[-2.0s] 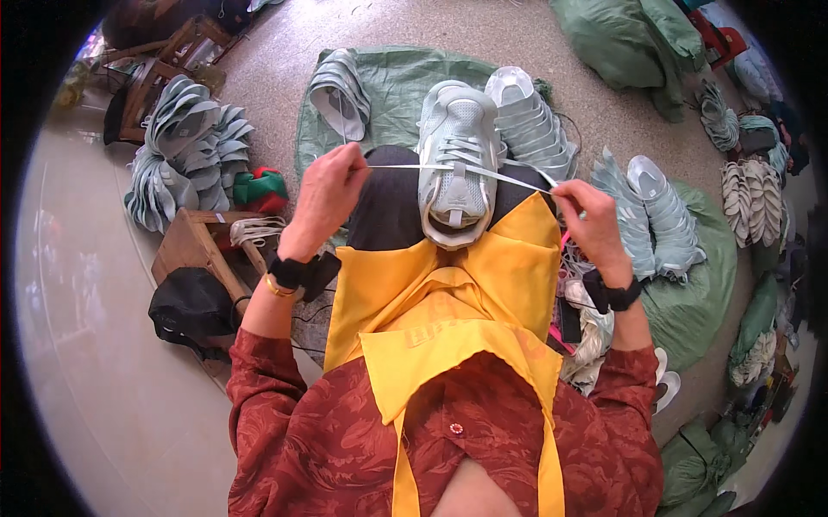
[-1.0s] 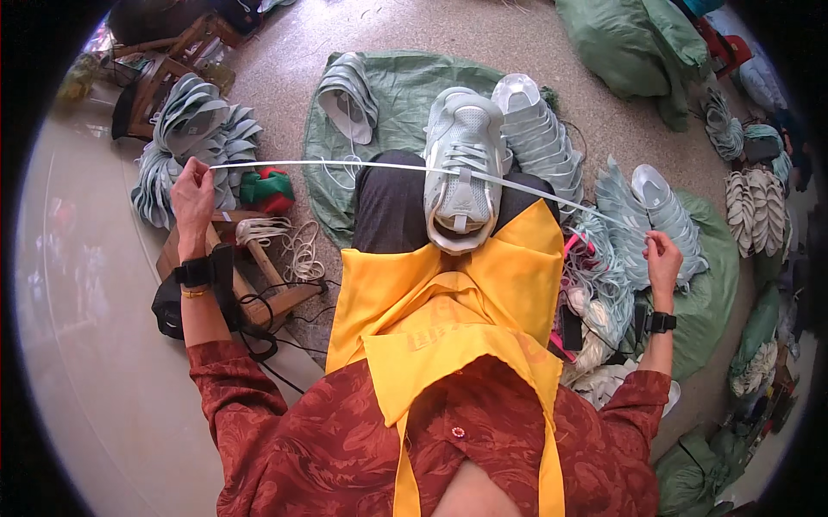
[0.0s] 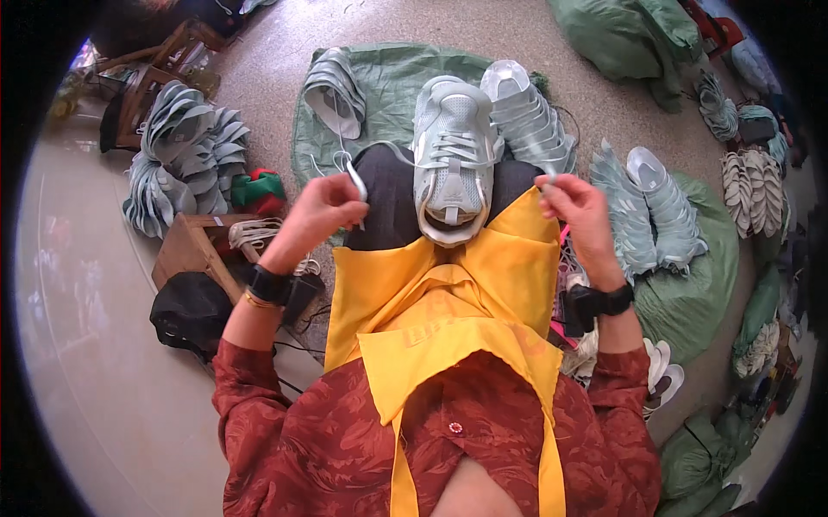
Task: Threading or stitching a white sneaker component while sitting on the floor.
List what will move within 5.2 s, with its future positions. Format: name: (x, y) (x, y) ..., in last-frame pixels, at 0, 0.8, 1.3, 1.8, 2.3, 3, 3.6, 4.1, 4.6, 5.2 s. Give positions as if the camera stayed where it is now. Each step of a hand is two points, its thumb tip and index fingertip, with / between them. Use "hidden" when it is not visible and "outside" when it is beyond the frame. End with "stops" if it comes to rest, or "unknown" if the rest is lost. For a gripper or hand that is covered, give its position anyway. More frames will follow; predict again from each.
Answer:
pale mesh sneaker upper: (454, 160) (454, 160) (451, 160) (451, 159) (452, 159) (454, 159) (454, 157) (452, 144) (454, 155) (452, 142)
pale flat shoelace: (454, 155) (453, 153) (452, 155) (452, 153) (454, 154) (456, 152) (454, 149) (450, 145) (451, 150) (479, 151)
left hand: (360, 202)/(353, 202) (408, 186)/(400, 189) (415, 172)/(402, 171) (422, 166)/(406, 165) (422, 166)/(402, 163) (427, 167)/(419, 166) (431, 184)/(425, 169) (429, 182)/(426, 168) (423, 183)/(421, 164) (473, 188)/(468, 179)
right hand: (550, 185)/(543, 178) (492, 173)/(495, 170) (491, 177)/(494, 170) (493, 177)/(494, 169) (496, 181)/(513, 175) (496, 186)/(496, 171) (491, 176)/(489, 171) (443, 177)/(448, 172) (472, 166)/(477, 166) (556, 134)/(544, 152)

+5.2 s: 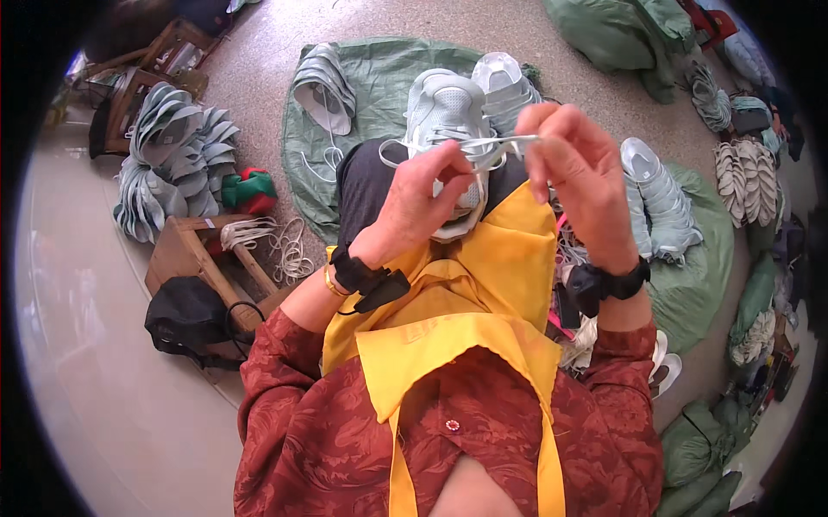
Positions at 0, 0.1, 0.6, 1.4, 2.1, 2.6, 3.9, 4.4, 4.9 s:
pale mesh sneaker upper: (446, 136) (450, 142) (448, 156) stops
pale flat shoelace: (476, 145) (477, 155) (451, 168) (449, 157) (448, 156) (447, 157) (446, 164) stops
left hand: (469, 182)/(464, 173) (449, 175)/(446, 171) (297, 178)/(297, 188) (413, 155)/(407, 150) (412, 156)/(411, 148) (416, 159)/(409, 155) (407, 184)/(396, 166) (407, 191)/(401, 183) (418, 200)/(411, 196)
right hand: (557, 128)/(544, 146) (592, 125)/(583, 145) (639, 196)/(632, 201) (497, 181)/(500, 177) (481, 162)/(483, 158) (481, 156)/(485, 162) (492, 218)/(499, 210) (511, 209)/(519, 200) (503, 212)/(510, 207)

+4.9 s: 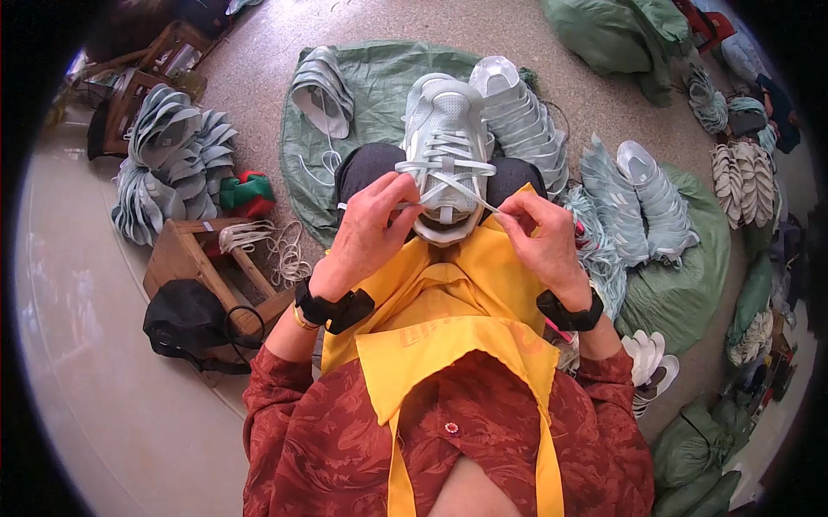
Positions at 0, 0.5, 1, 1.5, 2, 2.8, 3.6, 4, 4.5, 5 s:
left hand: (416, 204)/(409, 200) (398, 196)/(393, 193) (374, 191)/(368, 190) unknown
right hand: (500, 216)/(507, 210) (515, 214)/(520, 200) (537, 212)/(538, 203) (550, 219)/(549, 210) (552, 219)/(551, 212) (559, 219)/(557, 208) (584, 227)/(583, 218) (585, 231)/(584, 226) (595, 134)/(583, 136) (503, 186)/(501, 179)

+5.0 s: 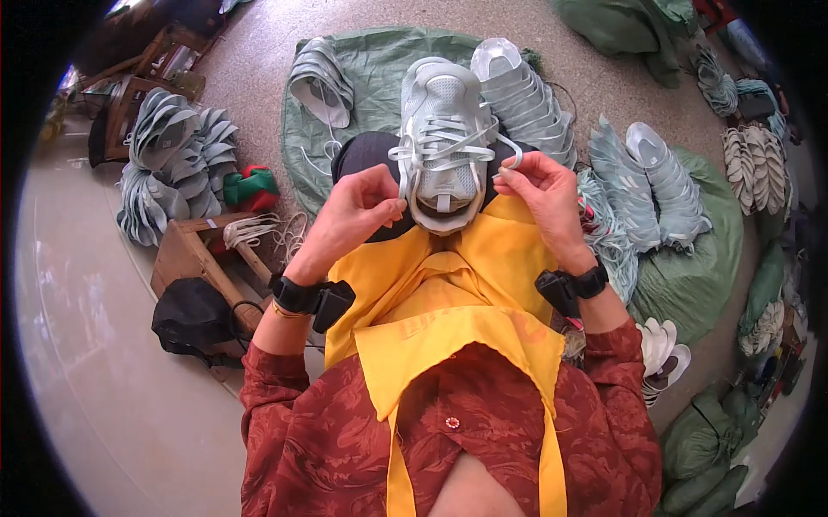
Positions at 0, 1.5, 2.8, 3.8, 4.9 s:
left hand: (404, 200)/(395, 202) (410, 166)/(403, 163) (419, 178)/(408, 168) (416, 175)/(408, 169) (380, 166)/(378, 165)
right hand: (505, 170)/(503, 164) (487, 185)/(495, 170) (446, 228)/(442, 220) (480, 228)/(485, 225) (499, 167)/(501, 165)

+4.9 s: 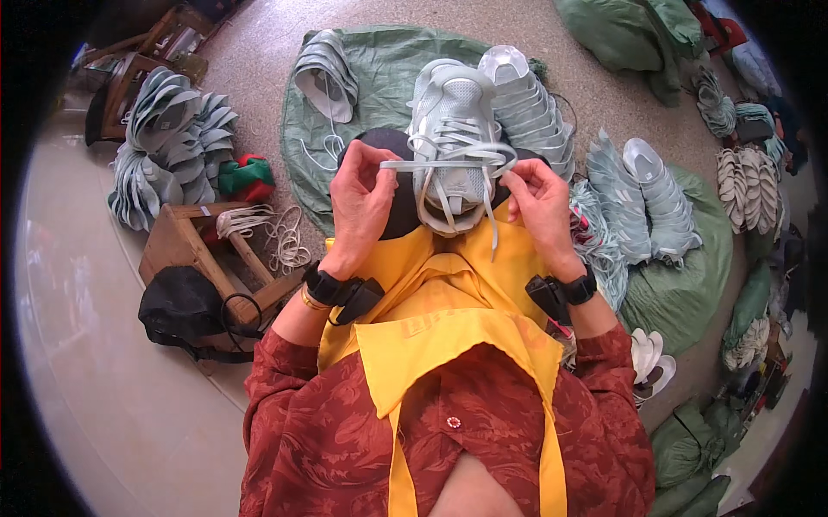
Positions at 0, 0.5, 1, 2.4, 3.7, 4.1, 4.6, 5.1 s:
pale mesh sneaker upper: (454, 146) (454, 146) (453, 142) (376, 78) (327, 77) stops
pale flat shoelace: (457, 156) (455, 155) (453, 151) (348, 57) hidden hidden hidden hidden
pale mesh sneaker upper: hidden hidden hidden (556, 121) (449, 137) (454, 137) (454, 139) (446, 145)
left hand: (388, 163)/(386, 163) (384, 182)/(372, 181) (442, 240)/(440, 220) (357, 140)/(342, 95) (403, 177)/(394, 165) (427, 177)/(426, 154) (411, 180)/(414, 160) (405, 186)/(403, 173)
right hand: (506, 173)/(506, 172) (488, 198)/(502, 189) (491, 188)/(501, 175) (646, 146)/(629, 143) (477, 214)/(482, 195) (462, 223)/(463, 209) (451, 238)/(448, 219) (571, 220)/(571, 218)

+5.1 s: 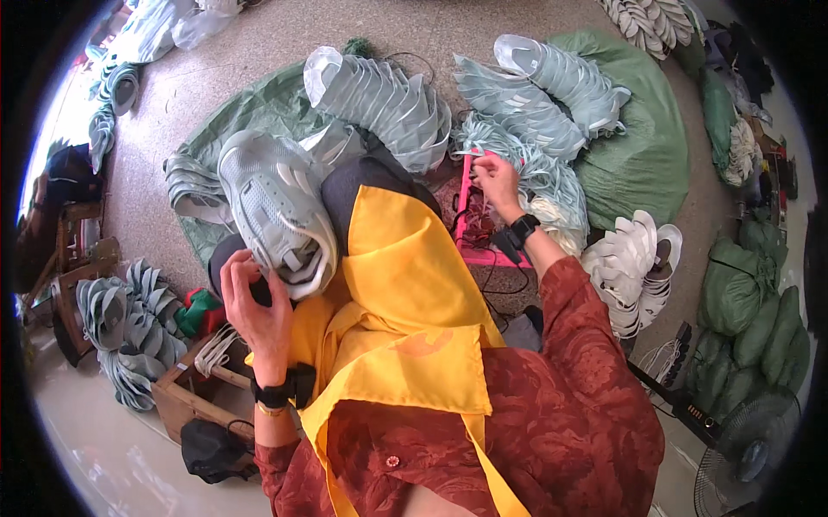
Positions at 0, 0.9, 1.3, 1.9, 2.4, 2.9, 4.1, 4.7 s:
pale flat shoelace: (476, 158) (497, 156) (379, 201) (334, 260) (367, 206) (364, 217) (315, 205) (312, 208)
left hand: (269, 276)/(256, 270) (271, 276)/(258, 274) (264, 274)/(255, 271) (273, 309)/(305, 312) (230, 290)/(264, 296) (283, 273)/(293, 288) (283, 246)/(259, 237) (278, 241)/(258, 241)
right hand: (475, 163)/(475, 161) (502, 140)/(490, 148) (311, 258)/(304, 244) (404, 216)/(400, 218) (529, 130)/(523, 135) (484, 127)/(482, 113) (326, 209)/(333, 196) (330, 203)/(336, 199)

